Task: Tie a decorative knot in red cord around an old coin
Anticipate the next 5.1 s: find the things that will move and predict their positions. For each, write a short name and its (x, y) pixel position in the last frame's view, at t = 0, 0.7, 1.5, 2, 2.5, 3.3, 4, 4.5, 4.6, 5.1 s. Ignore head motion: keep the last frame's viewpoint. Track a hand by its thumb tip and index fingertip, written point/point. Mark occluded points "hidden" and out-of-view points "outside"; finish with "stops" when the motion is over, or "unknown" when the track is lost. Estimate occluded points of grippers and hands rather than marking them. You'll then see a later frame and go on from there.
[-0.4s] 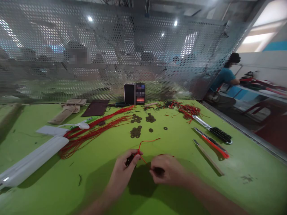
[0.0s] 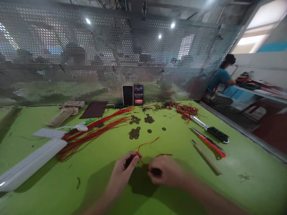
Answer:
red knotted cord with old coin: (138, 155) (143, 163) (143, 162) (143, 163) (147, 167) (146, 168) (141, 162) (141, 162) stops
left hand: (139, 157)/(141, 157) (146, 165)/(148, 167) (143, 164)/(144, 165) (139, 160)/(143, 160) (144, 168)/(147, 164) (146, 170)/(146, 175) (142, 163)/(142, 165) (142, 161)/(140, 168) stops
right hand: (153, 173)/(154, 177) (144, 166)/(145, 165) (146, 167)/(146, 165) (151, 164)/(147, 163) (150, 168)/(149, 168) (148, 167)/(145, 167) (144, 187)/(145, 192) (162, 170)/(161, 180) (171, 159)/(169, 170) (184, 147)/(180, 150)

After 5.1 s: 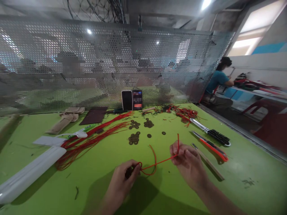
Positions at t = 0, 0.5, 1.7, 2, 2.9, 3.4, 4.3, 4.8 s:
red knotted cord with old coin: (140, 167) (139, 165) (140, 167) (142, 167) (143, 172) (145, 174) (145, 174) (147, 178)
left hand: (141, 166)/(140, 175) (140, 163)/(140, 170) (141, 169)/(142, 167) (141, 169)/(143, 167) (144, 174)/(145, 175) (146, 178)/(146, 180) (147, 178)/(147, 181) (147, 180)/(147, 183)
right hand: (183, 153)/(179, 156) (177, 160)/(179, 157) (147, 186)/(143, 182) (146, 182)/(143, 178) (149, 172)/(142, 170) (148, 172)/(147, 174) (150, 173)/(144, 169) (156, 155)/(154, 156)

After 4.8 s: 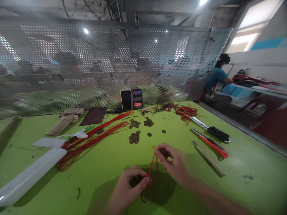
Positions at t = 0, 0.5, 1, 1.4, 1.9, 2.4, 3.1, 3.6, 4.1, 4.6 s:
red knotted cord with old coin: (148, 176) (146, 173) (151, 180) (149, 177) (143, 166) (137, 161) (137, 160) (145, 170) (145, 173) (144, 170)
left hand: (149, 178)/(149, 181) (148, 175)/(147, 179) (152, 181)/(151, 188) (149, 180)/(150, 182) (144, 168)/(145, 168) (136, 160)/(140, 162) (139, 162)/(140, 163) (146, 171)/(147, 175) (145, 176)/(145, 177) (145, 173)/(145, 171)
right hand: (157, 154)/(155, 155) (151, 172)/(148, 172) (162, 146)/(161, 147) (162, 146)/(161, 144) (151, 179)/(155, 183) (154, 181)/(159, 185) (154, 177)/(157, 182) (146, 174)/(145, 173) (150, 177)/(147, 176) (152, 172)/(149, 173)

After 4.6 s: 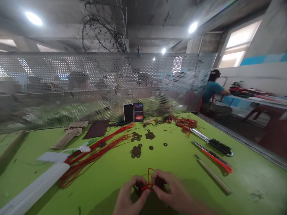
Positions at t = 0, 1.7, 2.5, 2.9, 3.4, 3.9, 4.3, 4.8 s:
red knotted cord with old coin: (147, 186) (144, 195) (144, 193) (149, 186) (148, 187) (144, 183) (144, 181) (144, 179)
left hand: (148, 190)/(148, 187) (153, 200)/(152, 192) (152, 192)/(149, 199) (149, 188)/(150, 196) (146, 187)/(147, 194) (146, 187)/(146, 185) (145, 183)/(145, 187) (145, 180)/(144, 187)
right hand: (155, 189)/(153, 190) (154, 198)/(153, 198) (153, 203)/(150, 190) (153, 192)/(151, 188) (153, 192)/(149, 189) outside (158, 206)/(155, 208) (172, 172)/(168, 176)

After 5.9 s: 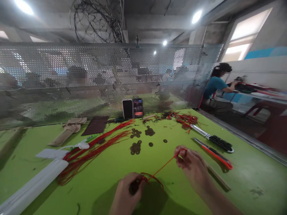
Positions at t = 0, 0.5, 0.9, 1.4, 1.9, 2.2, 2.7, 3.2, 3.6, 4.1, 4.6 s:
red knotted cord with old coin: (144, 179) (144, 177) (145, 177) (146, 181) (147, 184) (147, 185) (145, 184) (146, 186) stops
left hand: (144, 182)/(145, 186) (143, 180)/(144, 183) (143, 182)/(144, 185) (144, 186)/(147, 186) (147, 188)/(149, 189) (149, 190)/(150, 188) (145, 188)/(148, 189) (147, 188)/(148, 191) (147, 187)/(149, 192) (148, 187)/(148, 190) (149, 188)/(148, 194)
right hand: (187, 152)/(182, 155) (186, 153)/(184, 150) (180, 158)/(181, 150) (148, 189)/(148, 178) (148, 186)/(148, 184) (149, 183)/(150, 183) (152, 185)/(147, 185) (154, 177)/(150, 175) (151, 185)/(147, 183) (153, 182)/(147, 178) (155, 177)/(149, 171)

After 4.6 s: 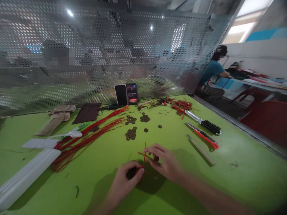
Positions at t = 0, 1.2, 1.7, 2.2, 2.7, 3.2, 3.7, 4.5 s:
red knotted cord with old coin: (142, 167) (144, 172) (140, 165) (134, 157) (134, 157) (139, 163) stops
left hand: (143, 170)/(143, 174) (145, 173)/(144, 177) (142, 168)/(142, 169) (135, 159)/(137, 159) (136, 161)/(137, 157) (140, 166)/(141, 166) (141, 169)/(142, 167) (139, 168)/(139, 163)
right hand: (149, 160)/(143, 155) (149, 160)/(146, 159) (146, 166)/(147, 161) (148, 172)/(152, 180) (149, 174)/(154, 180) (145, 162)/(140, 163) (144, 167)/(144, 167) (143, 163)/(146, 167)

